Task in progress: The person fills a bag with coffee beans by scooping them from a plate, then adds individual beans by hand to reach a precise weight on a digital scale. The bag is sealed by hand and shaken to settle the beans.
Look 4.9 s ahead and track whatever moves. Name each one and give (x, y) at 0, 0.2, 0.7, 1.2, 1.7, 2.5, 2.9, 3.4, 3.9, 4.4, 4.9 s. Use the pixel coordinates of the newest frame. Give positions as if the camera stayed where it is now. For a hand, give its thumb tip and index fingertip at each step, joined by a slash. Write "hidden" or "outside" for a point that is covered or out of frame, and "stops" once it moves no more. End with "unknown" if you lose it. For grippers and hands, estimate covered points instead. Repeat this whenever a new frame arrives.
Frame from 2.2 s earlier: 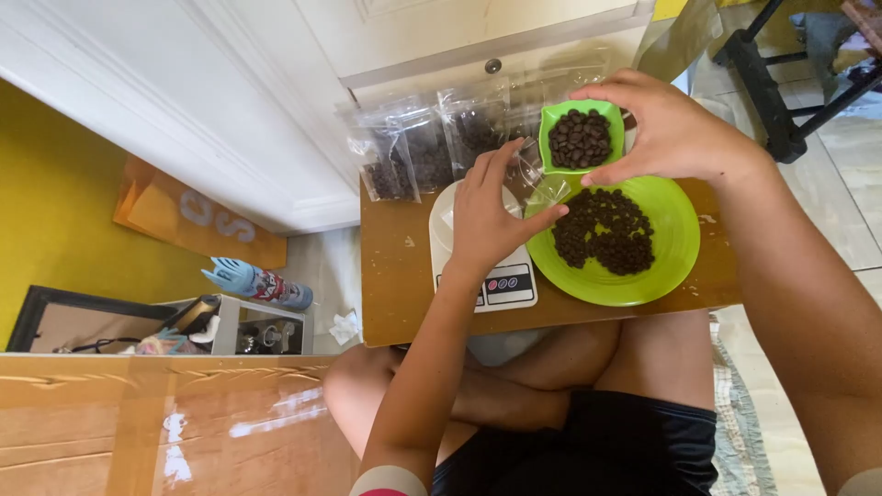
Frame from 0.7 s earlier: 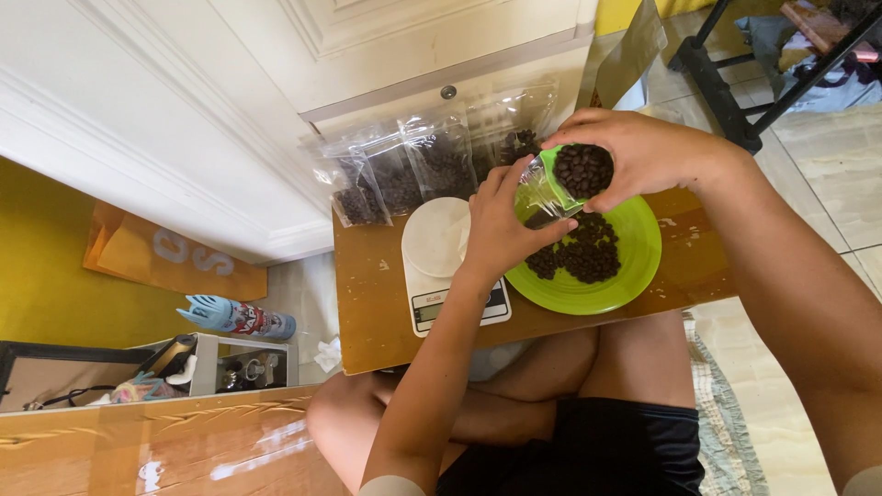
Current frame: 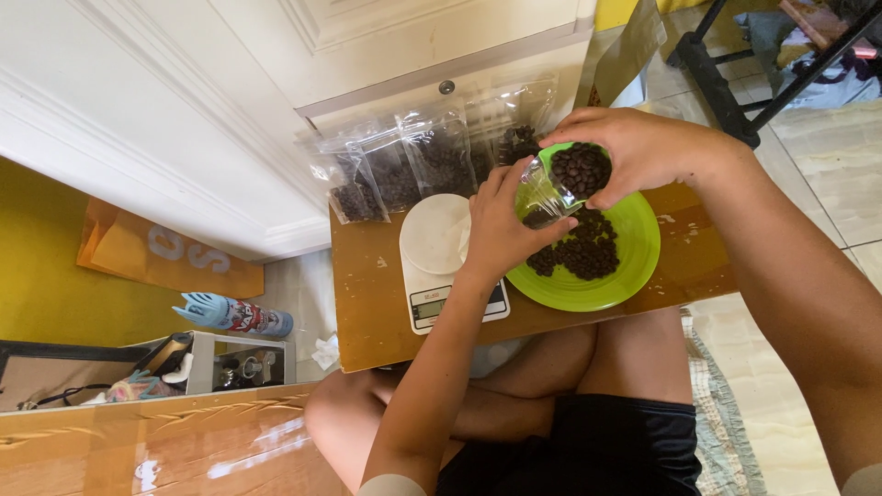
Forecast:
small green square bowl: (576, 171) (576, 170) (576, 168) (577, 166) (577, 166) (575, 165) (583, 161) (583, 158) (581, 159) (580, 160) (573, 153)
left hand: (571, 220)/(530, 155) (572, 220)/(533, 157) (572, 217)/(535, 156) (576, 213)/(535, 154) (576, 212)/(537, 155) (579, 211)/(537, 151) (582, 209)/(541, 150) (584, 206)/(543, 148) (585, 208)/(543, 149) (589, 207)/(541, 147) (588, 201)/(533, 144)
right hand: (593, 210)/(547, 142) (596, 209)/(546, 142) (599, 203)/(546, 140) (599, 203)/(548, 142) (603, 202)/(557, 141) (600, 200)/(553, 150) (604, 198)/(566, 157) (604, 198)/(565, 150) (607, 196)/(564, 151) (613, 190)/(554, 137) (614, 182)/(557, 130)

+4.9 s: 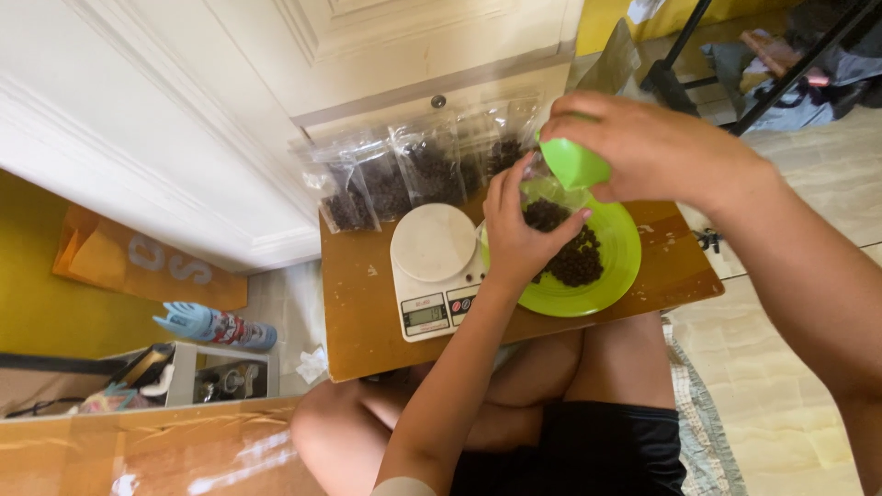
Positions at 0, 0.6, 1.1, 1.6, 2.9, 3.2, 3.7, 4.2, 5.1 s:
small green square bowl: (575, 163) (559, 152) (434, 236) (427, 249) stops
clear plastic zip bag: (549, 201) (456, 177) (370, 199) (380, 197) (394, 200) (398, 201) (455, 212) (498, 220) (505, 206)
left hand: (585, 211)/(531, 155) (507, 183)/(428, 130) (418, 196)/(328, 161) (429, 198)/(343, 163) (442, 205)/(358, 170) (446, 206)/(361, 171) (501, 222)/(425, 173) (544, 229)/(468, 181) (488, 197)/(470, 189)
right hand: (610, 193)/(555, 142) (561, 183)/(562, 102) (451, 257)/(426, 188) (444, 271)/(429, 219) (491, 273)/(482, 270) (484, 282)/(476, 277) (534, 189)/(527, 166) (522, 191)/(514, 170) (536, 167)/(532, 163)

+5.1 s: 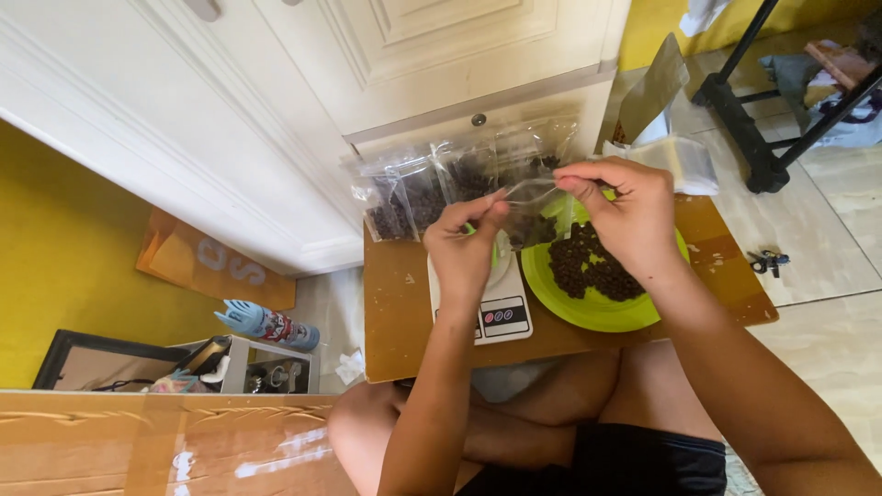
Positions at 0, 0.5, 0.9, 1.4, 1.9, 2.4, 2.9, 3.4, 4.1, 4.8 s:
clear plastic zip bag: (532, 214) (541, 232) (544, 242) (561, 256) (577, 247) (570, 196) (560, 153) (534, 164) (542, 161) (542, 161)
left hand: (516, 205)/(499, 198) (516, 203)/(508, 201) (523, 210)/(523, 213) (551, 237)/(548, 233) (561, 227)/(558, 216) (538, 177)/(532, 171) (376, 224)/(389, 219) (397, 241)/(406, 245) (395, 241)/(401, 242) (405, 238)/(414, 242)
right hand: (562, 177)/(558, 173) (555, 191)/(559, 185) (553, 215)/(553, 202) (575, 242)/(568, 231) (583, 223)/(574, 211) (583, 194)/(579, 183) (582, 141)/(581, 137) (552, 159)/(561, 147) (607, 177)/(614, 158) (702, 196)/(692, 180)

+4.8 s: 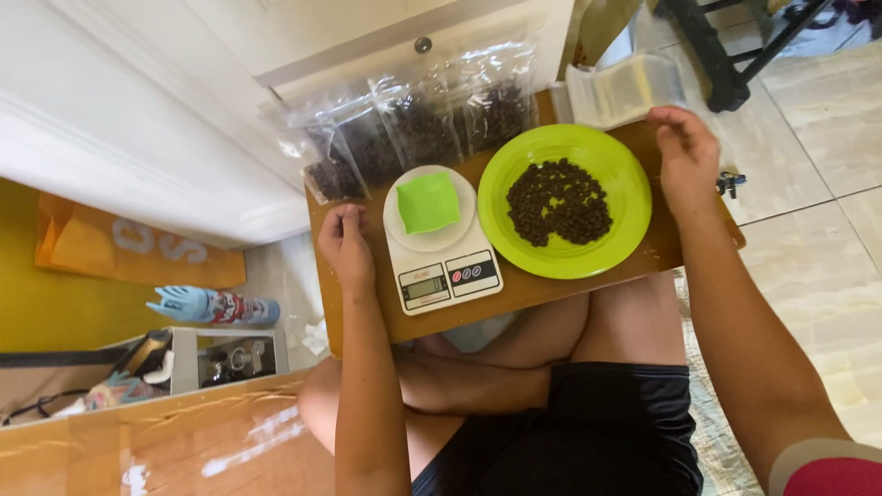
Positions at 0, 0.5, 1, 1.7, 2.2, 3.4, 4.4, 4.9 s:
clear plastic zip bag: hidden (642, 89) (663, 80) (653, 101) (651, 105) (653, 98) (671, 103) (673, 111)
right hand: (664, 130)/(654, 113) (647, 114)/(646, 103) (698, 104)/(695, 97) (674, 120)/(671, 108) (676, 121)/(673, 112) (683, 120)/(677, 107) (694, 104)/(694, 94) (696, 109)/(695, 99)

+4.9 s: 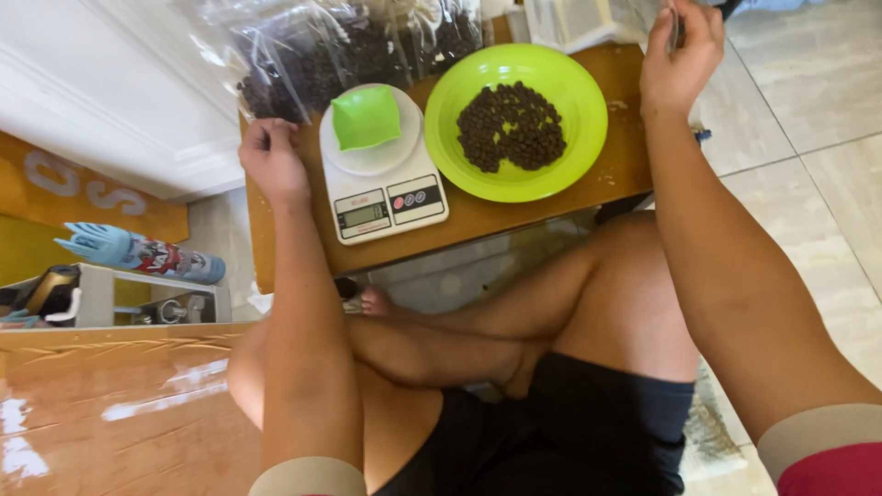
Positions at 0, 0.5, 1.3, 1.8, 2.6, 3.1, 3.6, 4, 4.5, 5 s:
clear plastic zip bag: (642, 17) outside (463, 119) (462, 157) (500, 90) (499, 82) (497, 83) (477, 91) (490, 89) (472, 77)
left hand: (278, 127)/(290, 128) (276, 129)/(287, 127) (390, 109)/(378, 74) (425, 134)/(432, 106) (485, 141)/(473, 113) (485, 146)/(483, 128) (489, 151)/(480, 130) (478, 147)/(476, 134) (486, 156)/(490, 144) (489, 139)/(489, 141)
right hand: (667, 12)/outside (679, 7)/outside (489, 124)/(489, 94) (483, 133)/(473, 125) (495, 119)/(486, 113) (485, 132)/(489, 102) (487, 140)/(493, 105) (495, 129)/(484, 110) (491, 145)/(493, 112) (499, 130)/(493, 111)

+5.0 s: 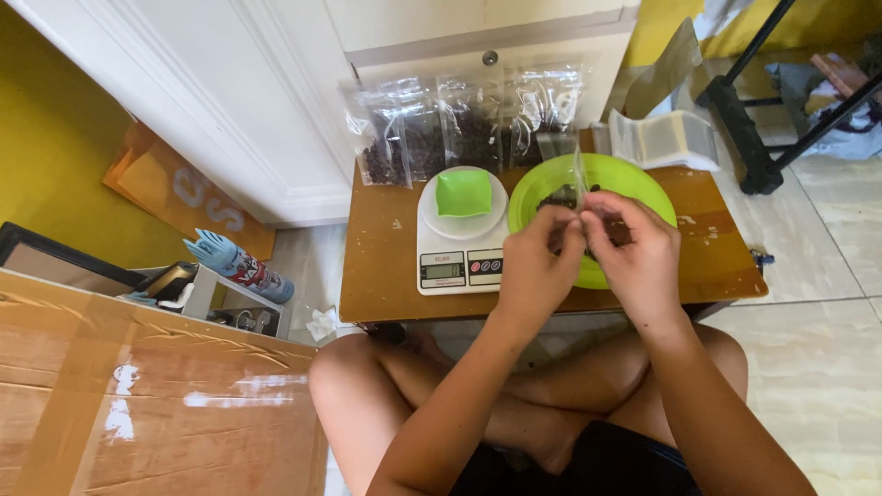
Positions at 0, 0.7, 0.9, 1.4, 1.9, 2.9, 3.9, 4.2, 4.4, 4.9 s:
clear plastic zip bag: (571, 172) (596, 184) (586, 184) (583, 197) (589, 193) (572, 205) (596, 215) (571, 216) (564, 216) (576, 218)
left hand: (577, 223)/(576, 224) (571, 219)/(574, 239) (566, 212)/(577, 235) (571, 234)/(563, 250) (597, 221)/(579, 234) (553, 190)/(566, 147) (572, 184)/(573, 180) (514, 154)/(502, 143) (521, 151)/(523, 143) (506, 162)/(513, 164)
right hand: (586, 217)/(584, 201) (587, 223)/(579, 207) (582, 230)/(577, 205) (596, 225)/(588, 215) (640, 208)/(639, 195) (597, 241)/(597, 194) (585, 226)/(599, 194) (587, 243)/(594, 215) (595, 234)/(585, 221) (619, 234)/(590, 252)

